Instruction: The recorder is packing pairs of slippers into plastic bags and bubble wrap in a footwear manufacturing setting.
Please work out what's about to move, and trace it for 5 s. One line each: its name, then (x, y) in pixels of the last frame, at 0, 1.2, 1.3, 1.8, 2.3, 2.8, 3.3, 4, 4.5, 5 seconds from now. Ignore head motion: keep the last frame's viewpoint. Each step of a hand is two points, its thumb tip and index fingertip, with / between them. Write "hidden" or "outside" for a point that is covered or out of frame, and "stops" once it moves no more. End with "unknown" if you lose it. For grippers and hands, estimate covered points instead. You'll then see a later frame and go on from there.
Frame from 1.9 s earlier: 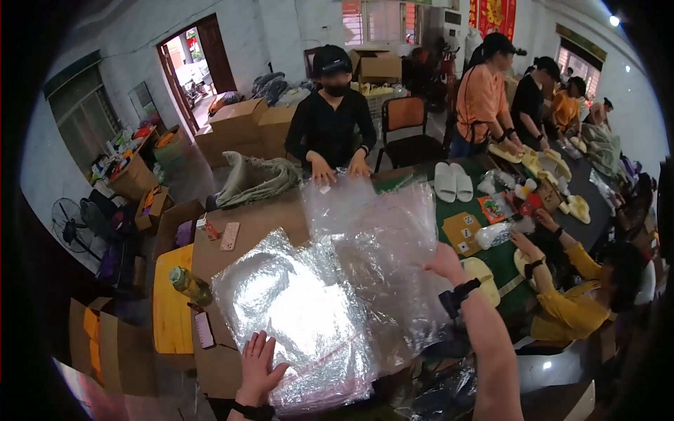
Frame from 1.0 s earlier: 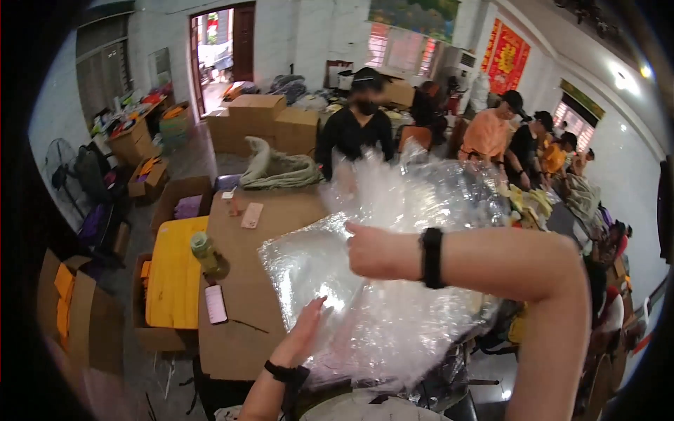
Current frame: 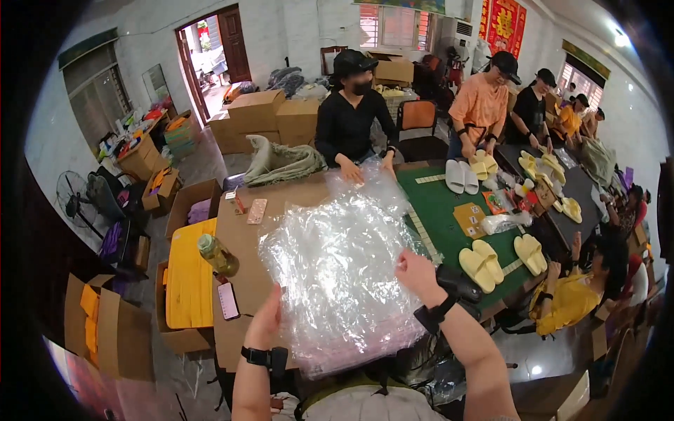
pair of black slippers: (457, 284) (457, 284) (457, 284) (457, 284) (457, 284) (457, 284) (442, 298) (358, 265) (373, 219) (384, 243)
left hand: (280, 288)/(292, 293) (302, 299)/(297, 291) (302, 306)/(279, 291) (338, 332)/(330, 300) (345, 339)/(336, 302) (341, 342)/(329, 303) (345, 336)/(331, 299) (340, 332)/(325, 304) (352, 328)/(336, 295) (354, 330)/(337, 294)
right hand: (397, 268)/(401, 262) (390, 273)/(398, 244) (375, 270)/(382, 236) (350, 282)/(352, 249) (344, 291)/(334, 253) (446, 293)/(447, 283) (452, 303)/(451, 295) (352, 276)/(348, 266) (374, 210)/(375, 210) (383, 238)/(385, 234)

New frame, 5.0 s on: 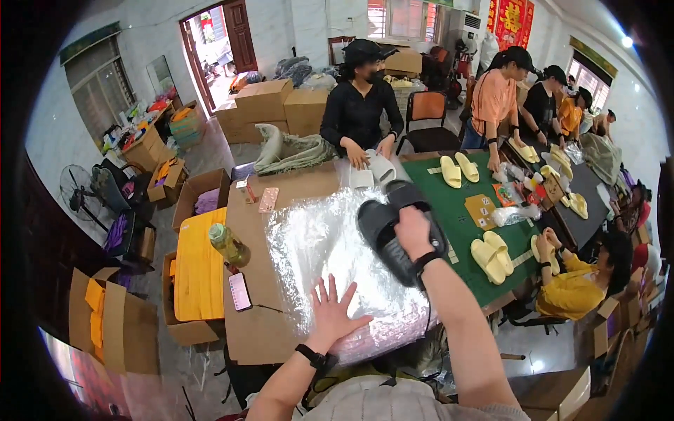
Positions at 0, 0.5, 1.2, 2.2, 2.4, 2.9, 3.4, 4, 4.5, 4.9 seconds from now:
clear plastic bag: (342, 268) (342, 268) (346, 268) (357, 267) (355, 269) (352, 272) (357, 271) (349, 271) (357, 271) (357, 271)
pair of black slippers: (400, 232) (418, 293) (412, 332) (380, 296) (368, 287) (365, 278) (372, 270) (365, 261) stops
left hand: (370, 319)/(354, 283) (365, 323)/(347, 280) (350, 305)/(353, 294) (370, 308)/(381, 288) unknown
right hand: (398, 227)/(401, 223) (424, 295)/(429, 286) (428, 342)/(430, 332) (384, 299)/(391, 291) (375, 290)/(380, 282) (374, 278)/(384, 274) (381, 271)/(389, 265) (380, 252)/(391, 247) (415, 338)/(412, 330) (394, 325)/(390, 298)

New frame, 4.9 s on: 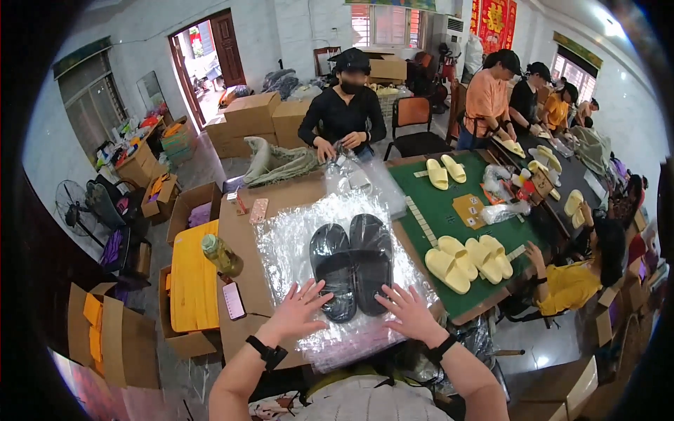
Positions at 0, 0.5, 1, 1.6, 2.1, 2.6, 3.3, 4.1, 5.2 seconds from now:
clear plastic bag: (345, 272) (343, 270) (343, 272) (347, 271) (345, 271) (348, 264) (348, 260) (343, 259) (407, 262)
pair of black slippers: (352, 265) (352, 265) (352, 265) (352, 265) (352, 265) (352, 265) (352, 265) (349, 261) (401, 262)
left hand: (328, 325)/(332, 294) (300, 333)/(317, 319) (316, 345)/(321, 319) (321, 329)/(320, 322) (308, 325)/(310, 319) (310, 318)/(311, 318) (326, 320)/(321, 300) (344, 333)/(343, 310) (334, 333)/(326, 306)
right hand: (385, 324)/(379, 296) (427, 314)/(414, 306) (420, 303)/(418, 300) (417, 287)/(420, 286) (427, 318)/(420, 315) (420, 297)/(420, 298) (363, 324)/(357, 306) (372, 285)/(378, 270) (409, 257)/(415, 261)

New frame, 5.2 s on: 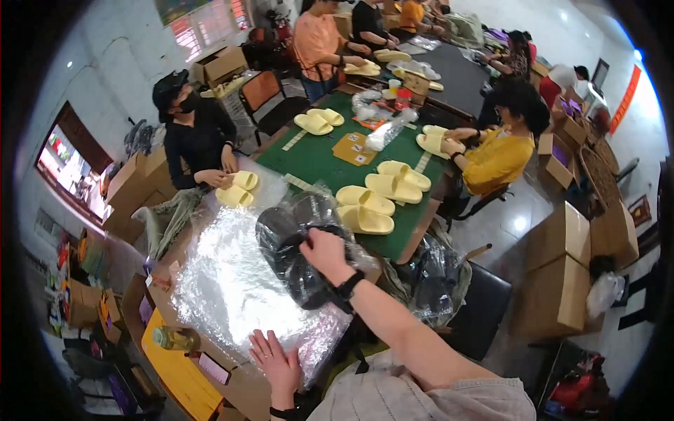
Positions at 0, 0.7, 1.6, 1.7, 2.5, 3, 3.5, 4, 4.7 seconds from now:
clear plastic bag: (307, 248) (435, 275) hidden hidden hidden (430, 261) stops
pair of black slippers: (303, 250) (436, 273) hidden hidden hidden hidden (431, 258) stops
pair of yellow slippers: (364, 209) (364, 209) (367, 208) (371, 207) (333, 217) (258, 288) (256, 293) stops
left hand: (294, 350)/(269, 332) (286, 363)/(257, 346) (296, 352)/(272, 335) (299, 347)/(275, 329) (300, 344)/(275, 328) (304, 341)/(278, 325) (270, 363)/(260, 355) (395, 335)/(390, 331) (381, 318)/(379, 321)
right hand: (305, 242)/(314, 241) (427, 273)/(430, 269) (381, 217)/(380, 206) (380, 215)/(380, 203) (341, 217)/(338, 206) (255, 289)/(260, 281) (427, 303)/(428, 299) (472, 281)/(472, 280) (460, 269)/(459, 268)

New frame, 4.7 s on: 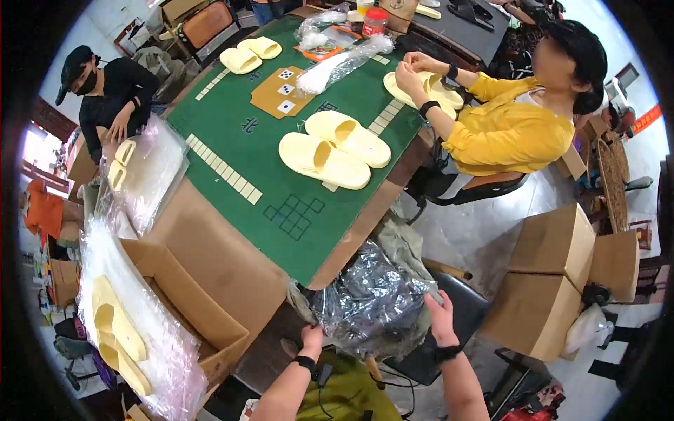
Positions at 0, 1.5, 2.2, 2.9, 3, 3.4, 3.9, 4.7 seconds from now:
green woven sack: (371, 289) (377, 302) (351, 314) (371, 318) (362, 319) (364, 312) (400, 317) (408, 323)
black padded chair: (444, 326) (444, 326) (446, 330) (462, 358) stops
left hand: (321, 322)/(319, 324) (319, 363)/(318, 351) (317, 383)/(314, 370) (323, 389)/(319, 375) (323, 385)/(320, 371) (321, 384)/(319, 369) (315, 396)/(312, 381) (328, 386)/(321, 372)
right hand: (427, 297)/(428, 291) (435, 286)/(423, 288) (463, 276)/(467, 278) (428, 293)/(419, 290) (432, 294)/(425, 291) (453, 286)/(443, 288) (491, 309)/(475, 314) (476, 327)/(468, 332)

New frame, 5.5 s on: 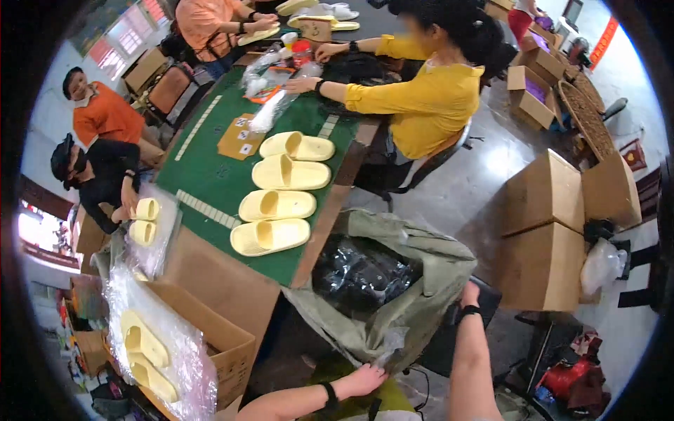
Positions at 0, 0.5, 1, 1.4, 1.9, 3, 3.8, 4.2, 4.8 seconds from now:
pair of yellow slippers: (146, 354) (146, 354) (146, 354) (146, 354) (154, 346) (171, 298) (215, 374) (208, 375) (189, 384)
green woven sack: (384, 289) (345, 327) (237, 411) stops
left hand: (376, 384)/(387, 373) (357, 373)/(363, 357) (268, 418)/(264, 401) (194, 411)/(180, 402) (202, 380)/(166, 379) (202, 382)/(174, 376) (193, 375)/(181, 362) (205, 377)/(175, 352) (162, 359)/(168, 353)

